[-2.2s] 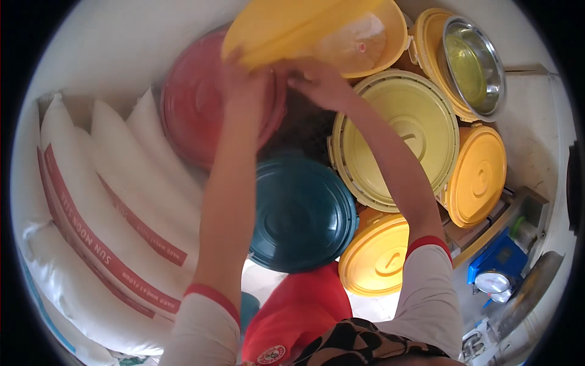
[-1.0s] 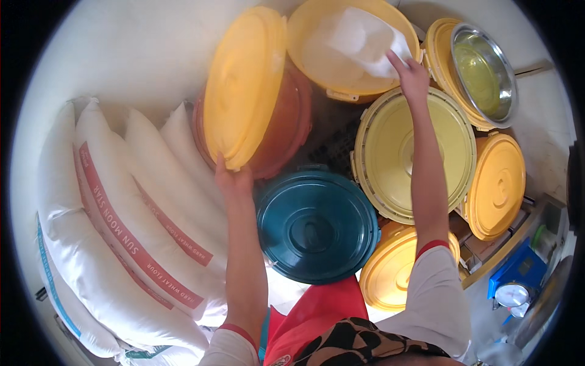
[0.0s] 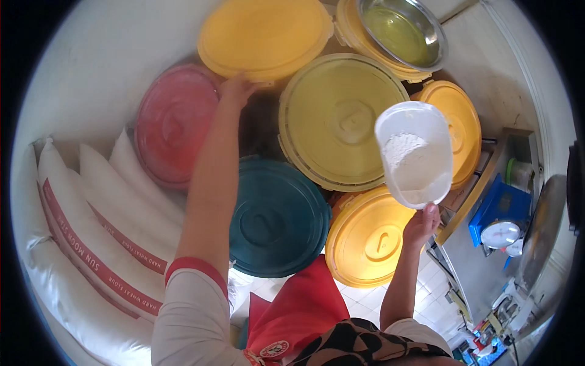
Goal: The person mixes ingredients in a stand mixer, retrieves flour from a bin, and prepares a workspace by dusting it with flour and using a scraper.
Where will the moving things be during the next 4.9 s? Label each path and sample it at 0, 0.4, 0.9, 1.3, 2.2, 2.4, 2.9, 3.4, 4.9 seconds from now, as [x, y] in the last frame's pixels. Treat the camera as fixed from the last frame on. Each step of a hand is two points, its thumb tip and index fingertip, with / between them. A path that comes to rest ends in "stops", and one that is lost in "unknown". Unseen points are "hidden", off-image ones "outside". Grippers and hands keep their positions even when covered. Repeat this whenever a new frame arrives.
white plastic flour scoop: [414, 154] [370, 208] [409, 315] [371, 346] outside outside [422, 360] [442, 355] [500, 312]
left hand: [242, 71]/[243, 70] [233, 139]/[235, 130] [265, 255]/[263, 251] [344, 302]/[341, 300] [456, 310]/[454, 310] [437, 347]/[437, 345] [453, 329]/[452, 327] [467, 325]/[467, 324] [487, 311]/[484, 311]
right hand: [431, 207]/[424, 195] [394, 255]/[391, 246] [397, 328]/[390, 324] [365, 349]/[359, 345] outside outside [420, 362]/[418, 360] [440, 357]/[438, 356] [498, 316]/[496, 315]

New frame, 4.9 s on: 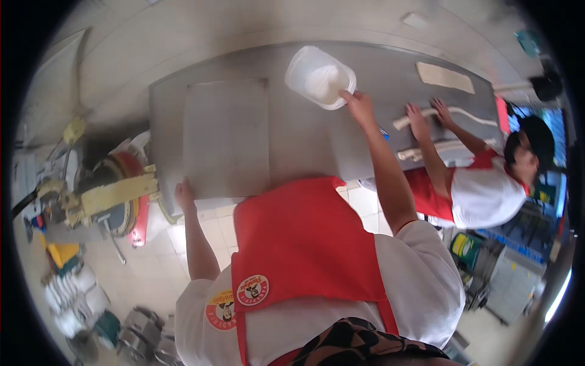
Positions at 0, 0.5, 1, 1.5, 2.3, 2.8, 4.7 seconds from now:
white plastic flour scoop: [321, 78] [252, 104] [253, 110] [242, 106] [263, 119] [285, 141] [201, 136]
blue-handled knife: [384, 134] [384, 134] [360, 128] [449, 59] hidden hidden hidden
flat metal sheet: [227, 140] [199, 150] stops
left hand: [183, 178]/[187, 184] [233, 156]/[237, 157] [263, 135]/[265, 139] [258, 127]/[260, 128] [245, 133]/[247, 152] [265, 144]/[257, 159] [188, 163]/[194, 164]
right hand: [337, 94]/[340, 102] [255, 124]/[253, 134] [357, 131]/[363, 124] [432, 72]/[450, 59] outside [282, 148]/[268, 147] [263, 108]/[258, 95]

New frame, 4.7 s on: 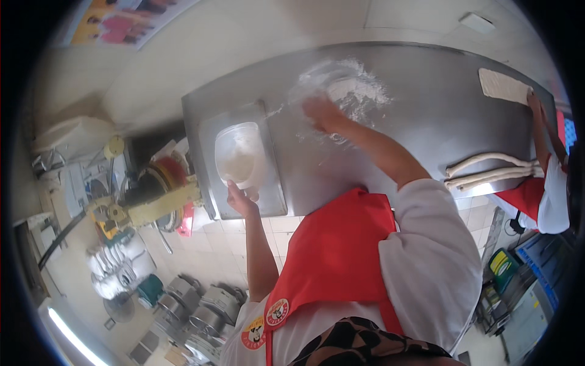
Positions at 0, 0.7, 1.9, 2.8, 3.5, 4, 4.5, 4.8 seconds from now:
white plastic flour scoop: [240, 156] [251, 95] [246, 81] [246, 81] [246, 81] hidden hidden hidden
left hand: [229, 183]/[237, 179] [226, 108]/[230, 108] [260, 208]/[260, 207] [250, 270]/[253, 268] [233, 291]/[236, 292] [196, 280]/[199, 281] [136, 249]/[139, 247] [125, 229]/[127, 226]
right hand: [309, 120]/[303, 103] [368, 131]/[362, 110] [375, 118]/[372, 99] [263, 167]/[257, 153] [94, 215]/[90, 209] [91, 160]/[86, 157] [98, 141]/[97, 136] [108, 153]/[107, 148]

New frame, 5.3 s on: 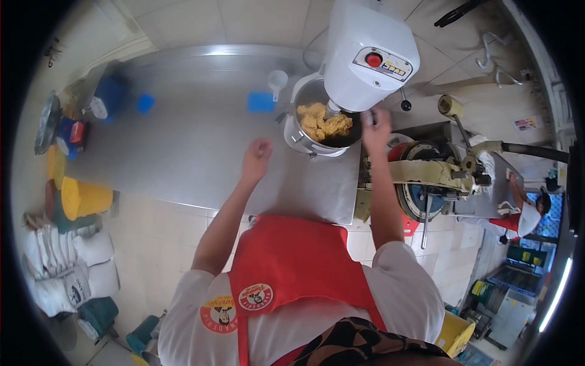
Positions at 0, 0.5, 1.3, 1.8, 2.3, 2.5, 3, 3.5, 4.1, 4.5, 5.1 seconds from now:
left hand: [274, 146]/[272, 140] [328, 122]/[332, 109] [299, 120]/[298, 106] [308, 124]/[308, 116] [279, 124]/[277, 122] [285, 101]/[286, 103] [311, 113]/[307, 103] [312, 119]/[312, 108] [312, 126]/[307, 118] [336, 150]/[328, 137] [354, 148]/[346, 135]
right hand: [368, 111]/[375, 105] [354, 134]/[354, 123] [311, 123]/[310, 108] [321, 135]/[328, 138] [364, 138]/[360, 140] [385, 128]/[379, 126] [338, 132]/[356, 127] [356, 120]/[358, 117] [326, 111]/[336, 103] [331, 115]/[331, 98] [334, 109]/[338, 94]

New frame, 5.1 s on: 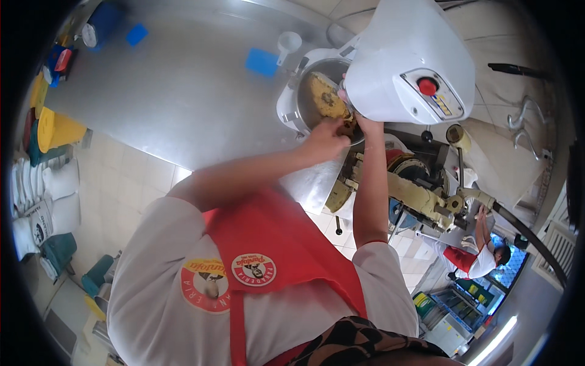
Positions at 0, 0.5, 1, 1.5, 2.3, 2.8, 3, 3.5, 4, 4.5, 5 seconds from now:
blue plastic dough scraper: [136, 35] [136, 35] [136, 35] [136, 35] [133, 35] [176, 46] [238, 120] [276, 281] [238, 319] [356, 303] [363, 309]
steel mixer bowl: [329, 101] [329, 101] [329, 101] [329, 101] [329, 101] [329, 101] [329, 101] [333, 106] [290, 142] [300, 201] [336, 267]
mixer paddle attachment: [331, 97] [330, 102] [334, 86] [342, 100] [331, 104] [331, 104] [331, 104] [337, 106] [294, 146] [307, 207] [344, 267]
left hand: [347, 145]/[341, 126] [322, 88]/[321, 74] [338, 107]/[330, 109] [336, 122]/[325, 120] [152, 35]/[132, 45] [184, 58]/[179, 56] [229, 136]/[231, 126] [319, 102]/[316, 100] [270, 129]/[267, 129] [276, 209]/[271, 216] [328, 271]/[325, 278]
right hand: [339, 95]/[349, 80] [332, 81]/[353, 73] [338, 94]/[352, 86] [345, 116]/[354, 108] [313, 166]/[342, 162] [220, 131]/[239, 120] [244, 123]/[244, 120] [282, 283]/[281, 279] [243, 319]/[239, 315] [354, 304]/[353, 303] [366, 307]/[361, 309]

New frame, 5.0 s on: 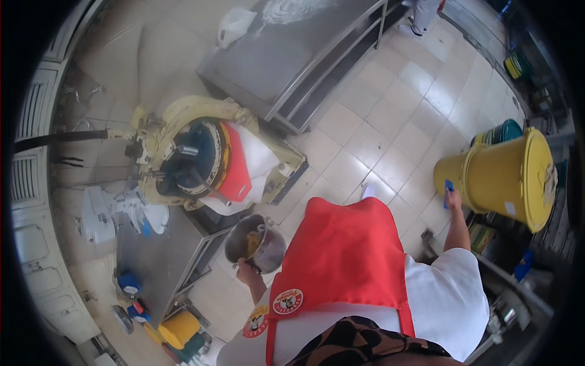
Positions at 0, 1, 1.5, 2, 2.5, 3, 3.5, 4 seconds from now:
blue plastic dough scraper: [448, 192] [361, 9] outside outside stops
steel mixer bowl: [255, 244] [295, 11] [276, 7] [270, 9] [269, 6] [260, 10] stops
mixer paddle attachment: [255, 239] [298, 18] [281, 20] [273, 21] [270, 5] outside [294, 10] [293, 11]
left hand: [241, 258]/[245, 265] [282, 35]/[284, 40] [272, 35]/[279, 36] [295, 31]/[282, 35] [294, 24]/[284, 25] [286, 29]/[273, 34] [316, 41]/[316, 46] [313, 18]/[312, 24]
right hand: [445, 188]/[448, 195] [359, 6]/[360, 9] outside [291, 14]/[292, 15] outside outside [325, 6]/[327, 4] outside

